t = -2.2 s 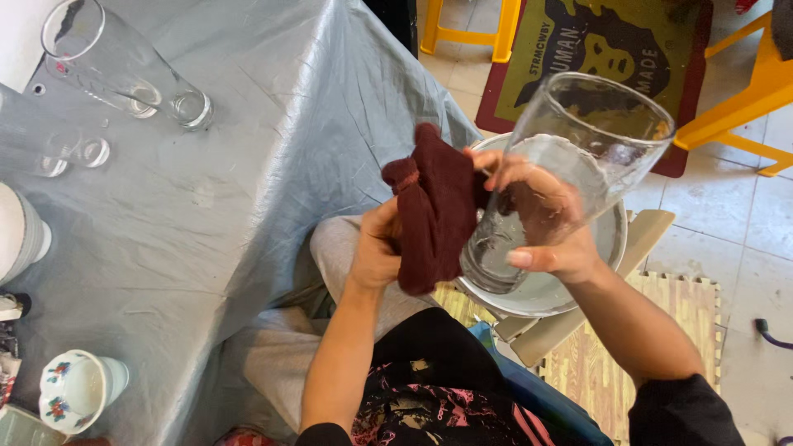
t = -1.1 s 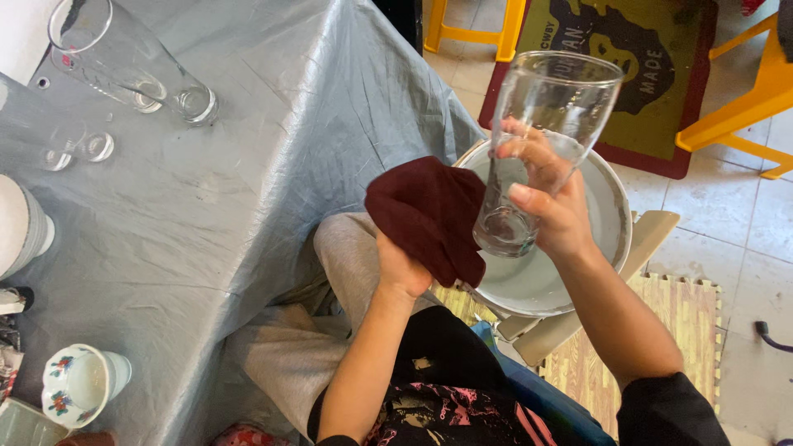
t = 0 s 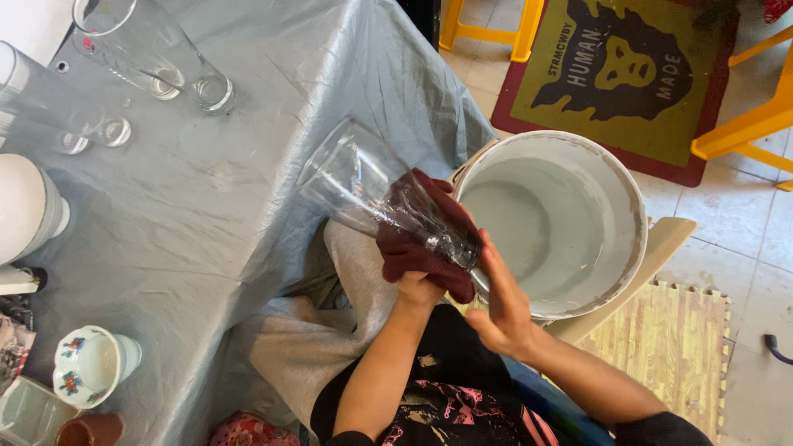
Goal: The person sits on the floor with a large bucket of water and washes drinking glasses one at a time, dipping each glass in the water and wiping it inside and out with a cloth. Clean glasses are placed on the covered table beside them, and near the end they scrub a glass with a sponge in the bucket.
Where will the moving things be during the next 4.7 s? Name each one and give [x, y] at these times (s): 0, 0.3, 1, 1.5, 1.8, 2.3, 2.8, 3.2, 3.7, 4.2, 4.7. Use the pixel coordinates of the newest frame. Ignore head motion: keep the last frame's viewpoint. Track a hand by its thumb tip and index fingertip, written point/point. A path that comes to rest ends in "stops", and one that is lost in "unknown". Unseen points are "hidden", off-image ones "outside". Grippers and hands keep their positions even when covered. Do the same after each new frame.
tall clear beer glass: [387, 198] [385, 200] [421, 177] [432, 168] [414, 175] [426, 168] [430, 184] [422, 191] [406, 182] [418, 182] [414, 177]
maroon cloth: [421, 242] [426, 245] [437, 220] [443, 215] [428, 216] [451, 218] [454, 215] [447, 215] [461, 206] [445, 213] [453, 221]
left hand: [423, 266]/[428, 190] [413, 262]/[423, 189] [398, 228]/[447, 202] [414, 221]/[459, 193] [395, 210]/[441, 183] [449, 230]/[449, 175] [478, 238]/[463, 151] [449, 231]/[448, 155] [415, 188]/[428, 146] [444, 193]/[447, 163] [461, 210]/[462, 191]
right hand: [470, 316]/[487, 245] [501, 264]/[504, 250] [456, 252]/[459, 213] [454, 267]/[470, 223] [464, 294]/[451, 285] [492, 249]/[505, 208] [481, 266]/[503, 210] [509, 257]/[507, 204] [564, 212]/[556, 185] [472, 264]/[463, 240] [505, 272]/[506, 259]

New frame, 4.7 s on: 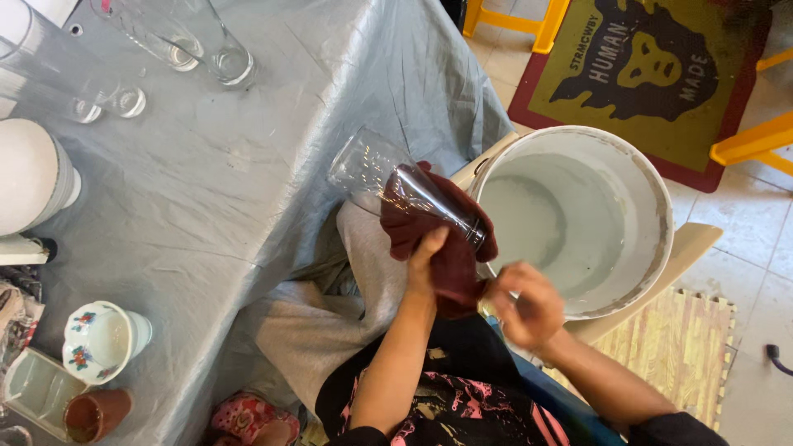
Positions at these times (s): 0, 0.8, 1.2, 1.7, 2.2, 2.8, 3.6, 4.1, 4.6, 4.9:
tall clear beer glass: [404, 192] [427, 200] [447, 206] [464, 232] [459, 198] [490, 230] [514, 228] [531, 342] [518, 266] [505, 277]
maroon cloth: [437, 238] [442, 230] [438, 213] [446, 205] [454, 208] [416, 195] [535, 96] [537, 355] [475, 274] [482, 279]
left hand: [445, 228]/[450, 208] [463, 253]/[455, 212] [429, 223]/[435, 205] [430, 192]/[456, 151] [462, 212]/[457, 177] [445, 205]/[463, 200] [576, 164]/[604, 131] outside/[498, 414] [452, 349]/[455, 292] [418, 334]/[446, 314]
right hand: [482, 293]/[483, 280] [471, 266]/[483, 222] [479, 262]/[513, 215] [528, 253]/[477, 295] [490, 261]/[524, 216] [533, 283]/[525, 240] [541, 290]/[522, 239] [605, 333]/[546, 307] [590, 266]/[544, 251] [578, 272]/[534, 248]

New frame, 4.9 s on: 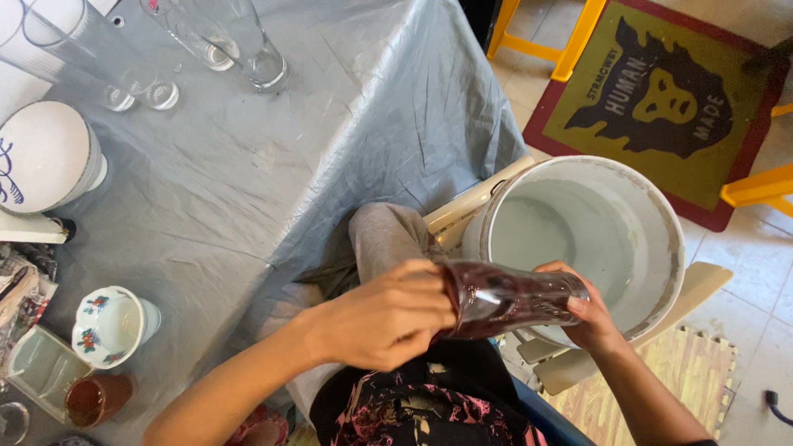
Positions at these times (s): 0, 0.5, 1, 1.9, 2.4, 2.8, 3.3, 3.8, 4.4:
tall clear beer glass: [508, 299] [502, 314] [470, 348] [469, 336] [455, 361] [449, 325] [466, 296] [437, 290] [368, 182]
maroon cloth: [489, 299] [479, 314] [473, 347] [408, 331] [446, 357] [428, 321] [409, 289] [399, 288] [189, 224]
left hand: [431, 339]/[456, 326] [395, 345]/[435, 328] [412, 414]/[446, 356] [357, 322]/[375, 310] [398, 437]/[430, 382] [396, 362]/[402, 323] [347, 279]/[382, 286] [371, 279]/[403, 279] [166, 289]/[165, 254]
right hand: [574, 301]/[536, 275] [562, 320]/[534, 287] [516, 383]/[519, 316] [528, 358]/[524, 341] [508, 369]/[488, 325] [504, 329]/[482, 319] [512, 325]/[504, 291] [466, 330]/[483, 286] [386, 235]/[388, 177]

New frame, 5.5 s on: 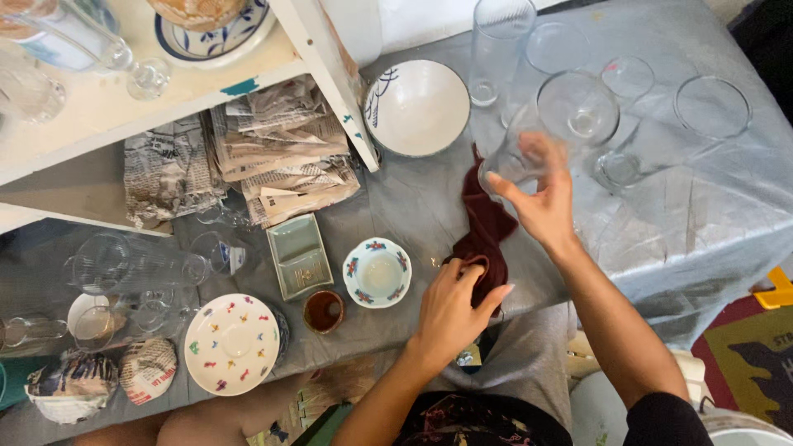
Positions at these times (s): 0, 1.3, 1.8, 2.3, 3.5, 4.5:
tall clear beer glass: [551, 134] [423, 7] outside [437, 7] [445, 24] [445, 24]
maroon cloth: [484, 235] [479, 272] stops
tall clear beer glass: [669, 136] [669, 136] [669, 136] [669, 136] [669, 136] outside
left hand: [502, 290]/[482, 268] [429, 142]/[402, 146] [428, 137]/[398, 144] [423, 140]/[397, 150] [476, 146]/[481, 143] [727, 418]/[737, 398]
right hand: [488, 177]/[518, 133] [417, 33]/outside [416, 35]/[462, 3] [406, 25]/outside [597, 149]/[718, 127] outside

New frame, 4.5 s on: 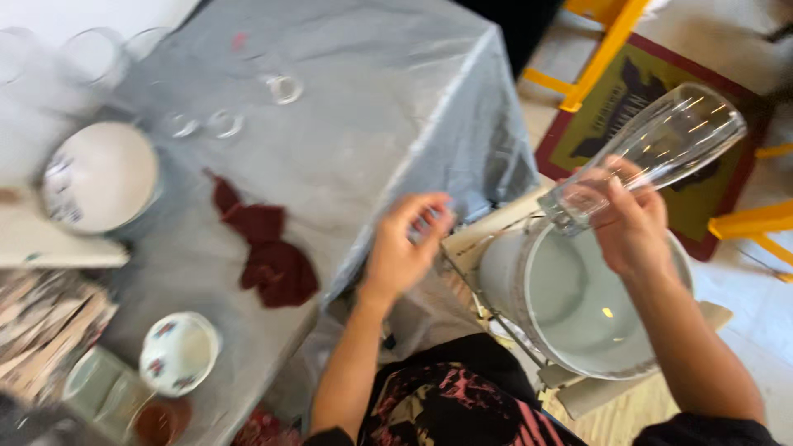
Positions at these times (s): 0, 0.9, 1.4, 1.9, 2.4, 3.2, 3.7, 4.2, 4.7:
tall clear beer glass: [647, 155] [697, 274] [684, 273] [620, 272] [590, 285] [573, 282] [565, 285] [569, 280] [570, 286]
left hand: [445, 217]/[443, 198] [666, 328]/[663, 289] [649, 310]/[656, 297] [539, 230]/[526, 193] [590, 281]/[590, 258] [554, 281]/[577, 251] [548, 315]/[543, 286] [567, 310]/[555, 260] [597, 286]/[558, 255]
right hand: [612, 188]/[607, 163] [704, 282]/[648, 270] [686, 278]/[639, 269] [613, 306]/[632, 276] [579, 311]/[585, 277] [578, 305]/[580, 286] [574, 317]/[568, 292] [591, 280]/[597, 271] [575, 253]/[578, 254]

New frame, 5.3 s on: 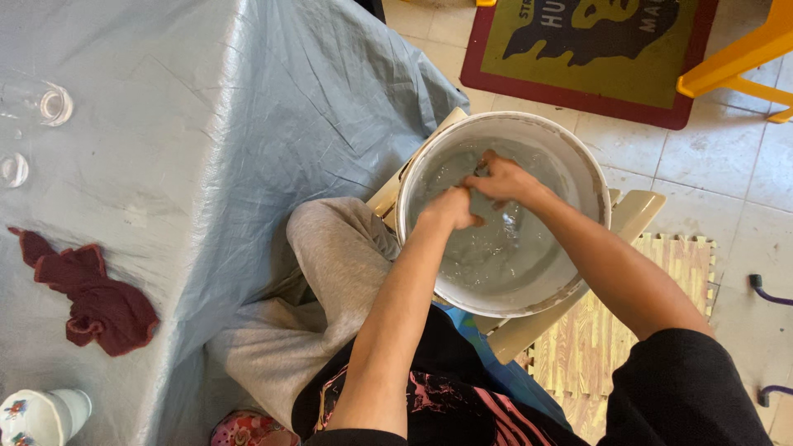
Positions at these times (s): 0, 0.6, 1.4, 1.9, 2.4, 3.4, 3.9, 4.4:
left hand: [480, 228]/[464, 195] [493, 221]/[465, 179] [467, 174]/[439, 167] [479, 243]/[456, 209] [484, 239]/[450, 194] [489, 222]/[445, 187] [473, 238]/[458, 209] [472, 244]/[455, 216]
right hand: [466, 183]/[482, 167] [471, 152]/[484, 172] [477, 195]/[492, 198] [476, 174]/[489, 176] [466, 175]/[474, 185] [472, 157]/[485, 169] [468, 172]/[487, 184] [475, 166]/[490, 183]

